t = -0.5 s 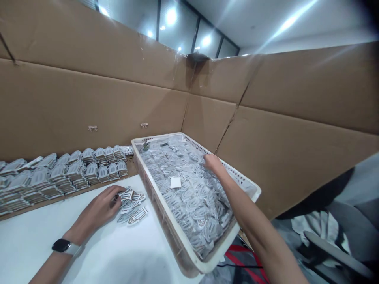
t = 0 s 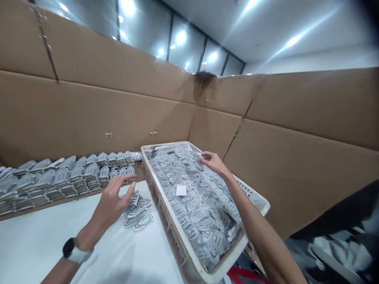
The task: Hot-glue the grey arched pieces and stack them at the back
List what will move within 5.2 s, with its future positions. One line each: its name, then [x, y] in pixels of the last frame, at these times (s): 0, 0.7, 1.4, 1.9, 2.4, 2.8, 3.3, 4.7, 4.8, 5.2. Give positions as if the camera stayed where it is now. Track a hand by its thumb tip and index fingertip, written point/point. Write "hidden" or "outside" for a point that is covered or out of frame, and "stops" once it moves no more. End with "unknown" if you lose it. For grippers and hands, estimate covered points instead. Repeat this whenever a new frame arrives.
small clear plastic bag: [198, 160] [164, 172] [204, 169] hidden hidden hidden hidden hidden hidden hidden
bunch of grey arched pieces: [196, 163] [165, 176] [151, 175] [126, 182] [138, 189] [138, 190] hidden hidden hidden hidden
small clear plastic bag: hidden hidden hidden hidden hidden [237, 193] [201, 186] [168, 175] [180, 166] hidden
bunch of grey arched pieces: hidden hidden hidden hidden hidden [237, 199] [200, 191] [160, 189] [158, 189] [139, 177]
left hand: [135, 184]/[135, 179] [166, 172]/[166, 170] [154, 167]/[153, 170] [134, 183]/[129, 179] [145, 189]/[141, 189] [145, 188]/[140, 186] [159, 181]/[151, 167] unknown
right hand: [196, 158]/[197, 156] [167, 166]/[169, 170] [212, 160]/[212, 166] outside [243, 196]/[242, 196] [239, 186]/[238, 187] [209, 180]/[205, 182] [175, 166]/[175, 170] [186, 162]/[185, 167] outside

